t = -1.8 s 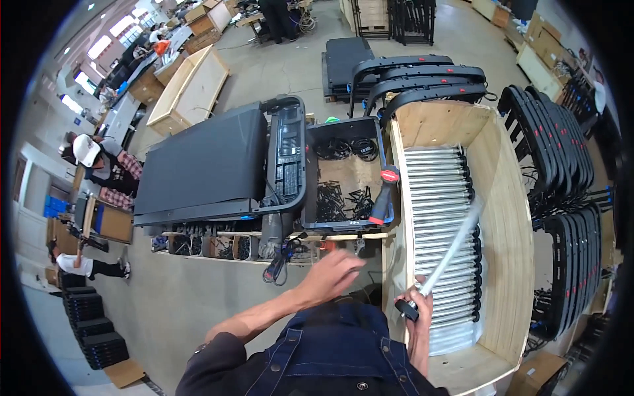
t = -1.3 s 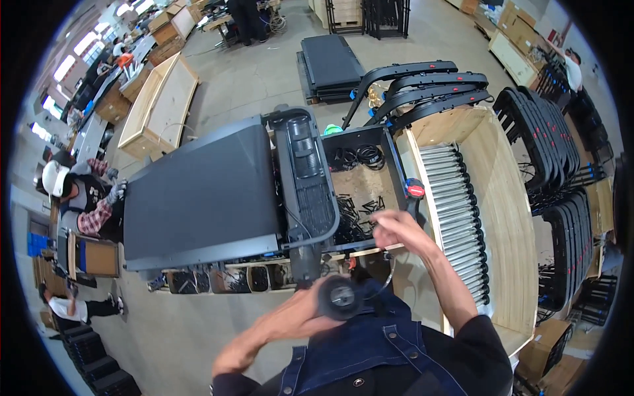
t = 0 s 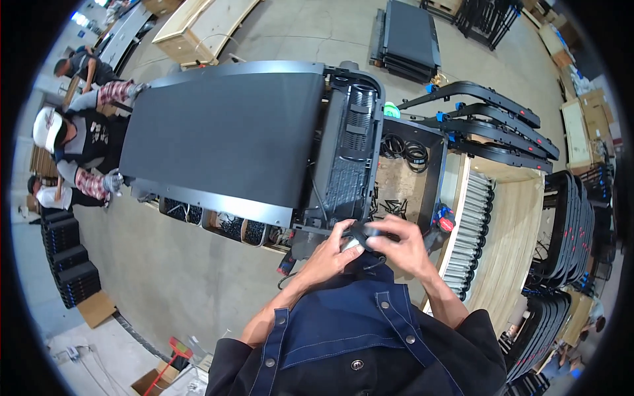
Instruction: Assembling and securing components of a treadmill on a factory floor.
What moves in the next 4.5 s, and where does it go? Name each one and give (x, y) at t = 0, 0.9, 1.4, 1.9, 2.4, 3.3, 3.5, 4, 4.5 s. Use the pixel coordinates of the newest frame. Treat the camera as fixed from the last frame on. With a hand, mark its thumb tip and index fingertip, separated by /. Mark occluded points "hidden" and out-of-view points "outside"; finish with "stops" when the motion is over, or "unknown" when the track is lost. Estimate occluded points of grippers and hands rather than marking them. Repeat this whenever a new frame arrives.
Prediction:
steel roller with black pulley: (355, 243) (312, 183) (290, 47) (292, 59) (302, 143) (323, 146) (328, 142) hidden hidden
black rubber drive belt loop: (371, 236) (333, 183) (363, 53) (312, 50) (293, 61) (339, 70) (343, 64) stops
left hand: (362, 249)/(352, 225) (325, 185)/(309, 163) (302, 68)/(296, 62) (287, 64)/(281, 58) (290, 229)/(285, 225) (303, 235)/(298, 237) (313, 227)/(305, 229) (306, 226)/(295, 229) (305, 227)/(294, 228)
right hand: (370, 243)/(369, 227) (324, 205)/(336, 166) (349, 47)/(358, 54) (288, 39)/(300, 54) (294, 57)/(302, 63) (344, 67)/(350, 80) (350, 58)/(357, 72) (392, 137)/(388, 142) (375, 222)/(373, 219)

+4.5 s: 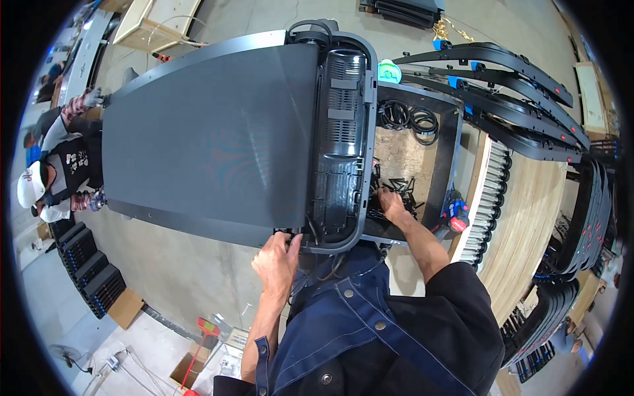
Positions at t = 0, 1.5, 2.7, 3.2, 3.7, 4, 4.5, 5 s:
blue and red cordless drill with long bit: (454, 214) (454, 214) (391, 281) (407, 263) (407, 255) (408, 250) (409, 246) (458, 229)
left hand: (298, 238)/(286, 241) (293, 231)/(300, 224) (293, 235)/(292, 228) (289, 232)/(292, 226) (288, 235)/(295, 225) (316, 217)/(324, 193) (243, 199)/(233, 179) (241, 202)/(233, 182)
right hand: (382, 198)/(380, 194) (322, 243)/(322, 238) (372, 293)/(381, 274) (391, 280)/(393, 272) (392, 273)/(395, 259) (393, 271)/(396, 253) (394, 268)/(396, 249) (441, 231)/(452, 227)

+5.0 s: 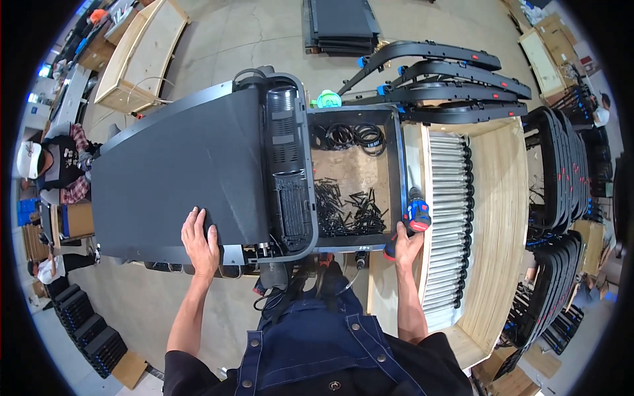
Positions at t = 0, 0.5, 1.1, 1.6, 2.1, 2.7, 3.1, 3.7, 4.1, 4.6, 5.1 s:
black treadmill deck: (198, 173) (198, 173) (176, 180) (190, 173) (190, 184) (198, 185) (193, 174) (167, 198) (96, 244) (192, 149) (221, 175)
blue and red cordless drill with long bit: (416, 216) (399, 221) stops
left hand: (210, 228)/(201, 211) (222, 231)/(208, 212) (134, 252)/(126, 238) (136, 249)/(130, 235) (134, 257)/(132, 245) (137, 256)/(135, 245) (141, 253)/(134, 239) (129, 274)/(124, 266) (57, 275)/(40, 258) (85, 122)/(85, 124) (151, 128)/(152, 127)
right hand: (401, 223)/(411, 217) (367, 243)/(382, 230) (198, 249)/(197, 245) (217, 231)/(218, 226) (238, 245)/(239, 239) (269, 247)/(267, 242) (248, 236)/(244, 233) (222, 245)/(217, 239) (229, 228)/(224, 224) (217, 218)/(207, 206) (238, 261)/(237, 259)

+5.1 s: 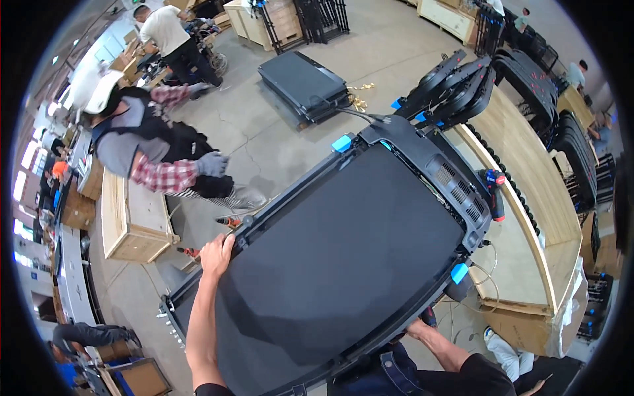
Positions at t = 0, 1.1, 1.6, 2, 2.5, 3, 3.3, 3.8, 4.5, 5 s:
black treadmill deck: (337, 252) (326, 273) stops
blue and red cordless drill with short bit: (428, 317) (428, 291) (464, 313) (453, 309) (452, 309) (461, 296) (474, 283) (491, 271) (472, 258) (460, 254)
black L-shaped bracket: hidden (380, 271) (380, 271) (380, 271) (380, 271) (380, 271) (378, 260) (420, 288) (429, 270) (428, 273)
left hand: (230, 241)/(225, 242) (395, 341)/(392, 339) (393, 328)/(391, 326) (385, 325)/(389, 324) (399, 333)/(394, 326) (388, 316)/(389, 304) (377, 261)/(371, 255) (412, 292)/(406, 297) (420, 273)/(419, 267) (420, 273)/(420, 270)
right hand: (394, 320)/(390, 320) (419, 303)/(433, 282) (478, 322)/(460, 310) (458, 325)/(451, 316) (456, 326)/(449, 318) (460, 319)/(451, 308) (469, 306)/(463, 293) (484, 292)/(477, 276) (481, 274)/(476, 261) (476, 267)/(472, 260)

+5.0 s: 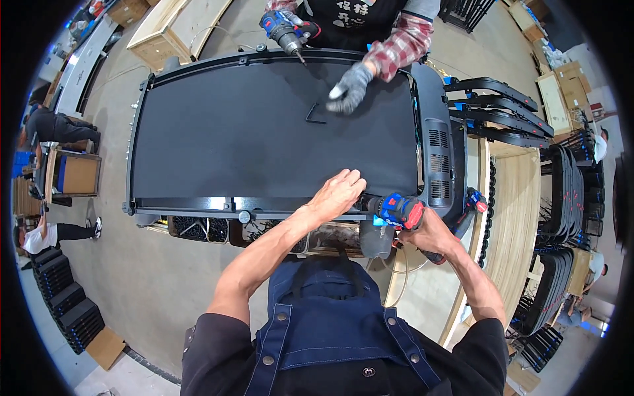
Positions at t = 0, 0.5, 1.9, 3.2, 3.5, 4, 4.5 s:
blue and red cordless drill with short bit: (400, 213) (382, 208) (390, 268) (399, 230) (391, 221) (364, 205) (390, 231)
left hand: (355, 196)/(356, 190) (361, 196)/(360, 193) (304, 235)/(307, 234) (368, 225)/(378, 229) (366, 220)/(376, 227) (398, 210)/(396, 203) (287, 210)/(279, 198)
right hand: (404, 234)/(405, 227) (400, 232)/(406, 219) (379, 279)/(381, 264) (401, 250)/(405, 234) (400, 242)/(404, 227) (406, 238)/(405, 229) (402, 248)/(402, 228)

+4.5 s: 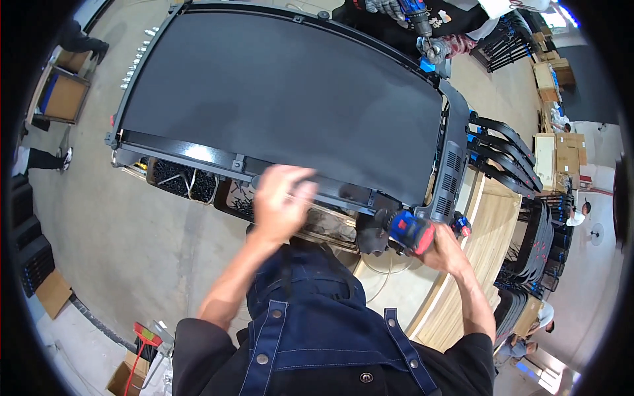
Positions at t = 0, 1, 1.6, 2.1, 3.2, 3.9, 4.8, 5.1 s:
black treadmill deck: (297, 104) (309, 96) (303, 103) (302, 101) (111, 142) (82, 189) (53, 150) (63, 117)
blue and red cordless drill with short bit: (410, 232) (339, 236) (335, 230) (335, 230) hidden hidden hidden hidden
left hand: (316, 187)/(311, 171) (276, 189)/(268, 174) (262, 193)/(257, 184) (276, 191)/(263, 178) unknown
right hand: (408, 250)/(411, 231) (309, 225)/(312, 217) (290, 201)/(290, 197) (313, 165)/(297, 156) (268, 134)/(243, 131) (79, 136)/(71, 151) unknown

